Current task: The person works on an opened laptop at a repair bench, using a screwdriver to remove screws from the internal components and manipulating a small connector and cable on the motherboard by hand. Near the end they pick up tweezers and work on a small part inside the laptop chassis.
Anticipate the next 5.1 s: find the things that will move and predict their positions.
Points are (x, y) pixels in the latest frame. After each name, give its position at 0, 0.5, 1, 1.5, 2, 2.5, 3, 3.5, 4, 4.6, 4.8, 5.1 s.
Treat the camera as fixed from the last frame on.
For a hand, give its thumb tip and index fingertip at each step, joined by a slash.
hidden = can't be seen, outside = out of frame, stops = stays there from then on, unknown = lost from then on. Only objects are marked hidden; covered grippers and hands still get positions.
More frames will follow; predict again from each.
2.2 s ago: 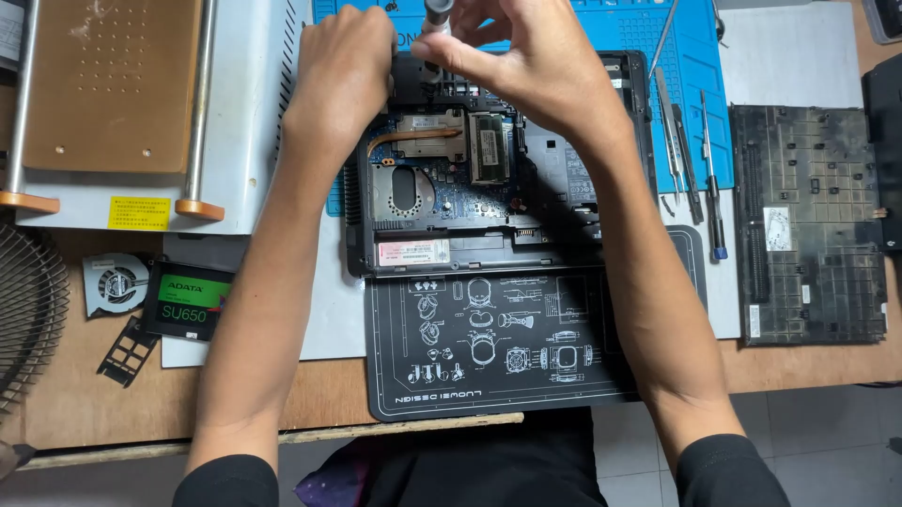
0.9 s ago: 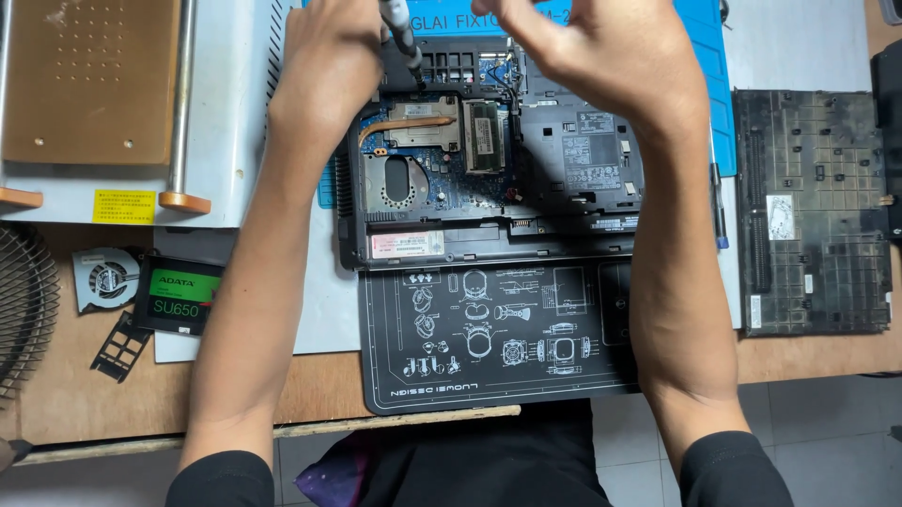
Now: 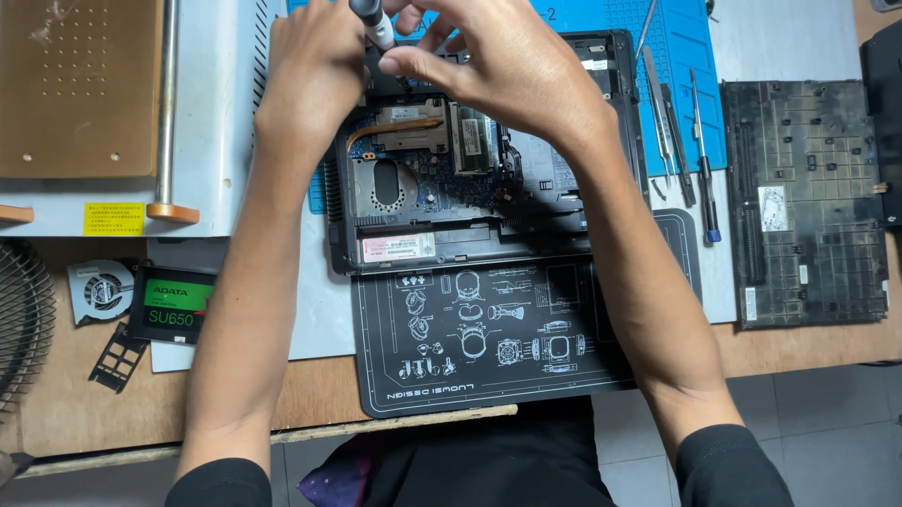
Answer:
grey and black screwdriver: (376, 28) (499, 40) (605, 51) (696, 60) (694, 71) (691, 74) (681, 77) stops
left hand: (356, 45)/(362, 38) (350, 71)/(350, 69) (346, 71)/(346, 75) (344, 62)/(346, 76) (344, 68)/(361, 83) (448, 97)/(458, 74) (470, 71)/(469, 69) (486, 80)/(478, 87) (490, 85)/(478, 86) stops

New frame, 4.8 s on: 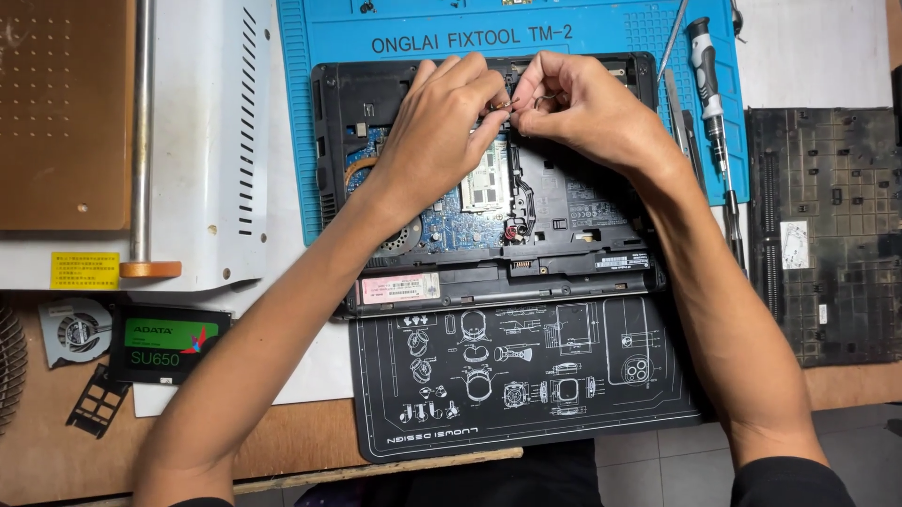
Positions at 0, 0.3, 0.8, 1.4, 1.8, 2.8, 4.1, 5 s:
right hand: (516, 120)/(519, 109) (516, 119)/(518, 107) (520, 123)/(518, 108) (521, 120)/(519, 107) (520, 119)/(518, 107) (520, 117)/(517, 106) (519, 117)/(514, 103) (510, 118)/(520, 91)

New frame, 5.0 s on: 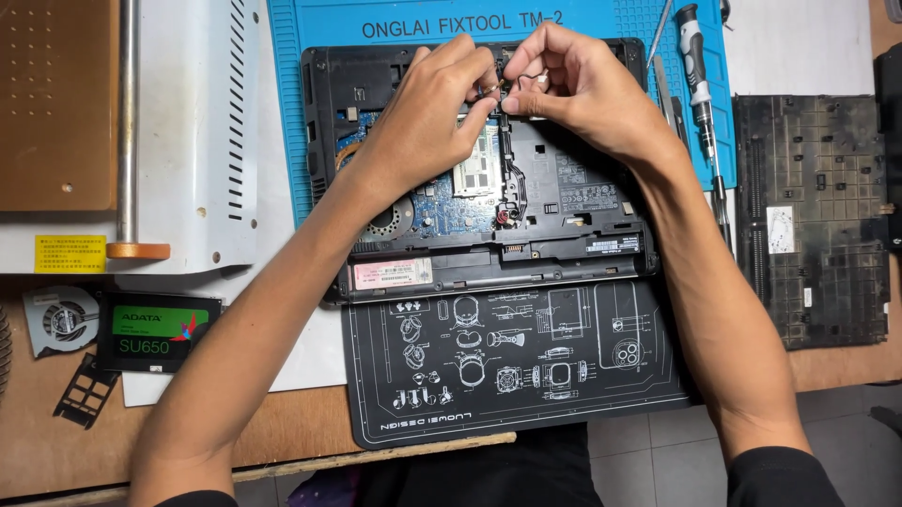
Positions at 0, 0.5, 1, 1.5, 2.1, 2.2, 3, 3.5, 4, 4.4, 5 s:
left hand: (495, 101)/(487, 101) (487, 106)/(494, 102) (474, 108)/(508, 111) (496, 110)/(510, 118) (488, 104)/(511, 118) (487, 104)/(513, 116) (493, 105)/(509, 111) (491, 102)/(507, 112) (488, 101)/(506, 113) (484, 98)/(504, 113) (481, 97)/(501, 114)
right hand: (501, 102)/(511, 75) (515, 88)/(510, 76) (509, 90)/(515, 81) (504, 91)/(515, 75) (508, 79)/(510, 75) stops

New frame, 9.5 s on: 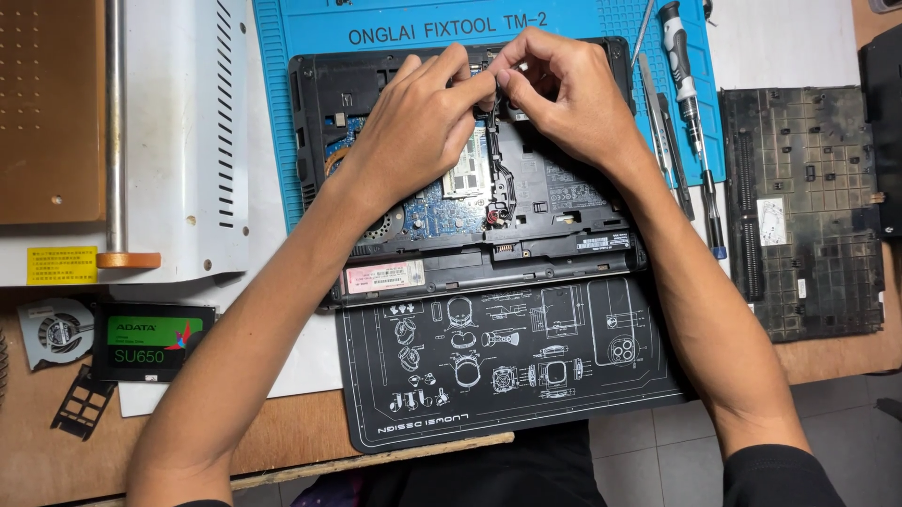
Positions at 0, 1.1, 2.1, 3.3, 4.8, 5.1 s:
left hand: (458, 105)/(480, 104) (459, 106)/(482, 104) (459, 108)/(487, 97) (458, 106)/(489, 91) (455, 104)/(489, 90) (457, 105)/(501, 74)

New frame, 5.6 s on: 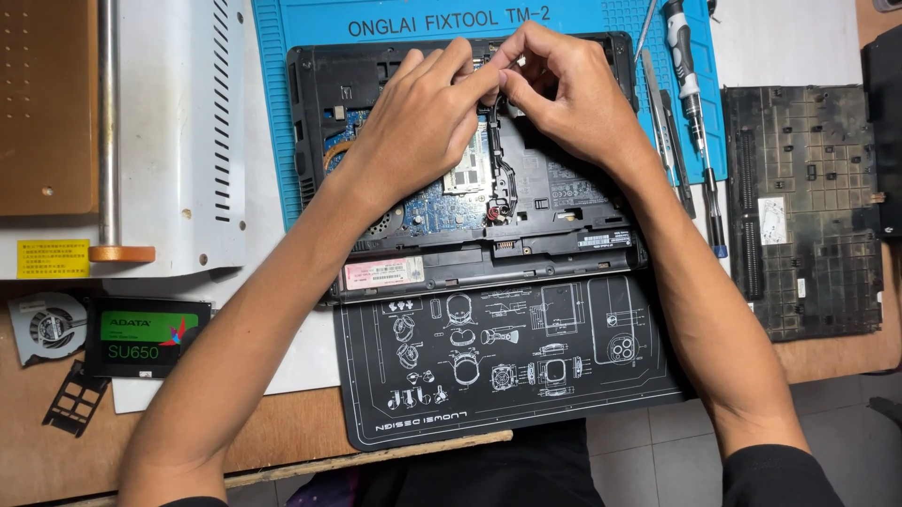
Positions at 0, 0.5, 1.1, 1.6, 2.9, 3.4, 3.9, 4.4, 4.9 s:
left hand: (461, 100)/(503, 64) (459, 101)/(490, 84) (461, 101)/(491, 80) (459, 101)/(485, 93) (461, 102)/(500, 67) (462, 101)/(492, 78) (462, 100)/(492, 77) (461, 100)/(486, 88) (461, 100)/(484, 89)

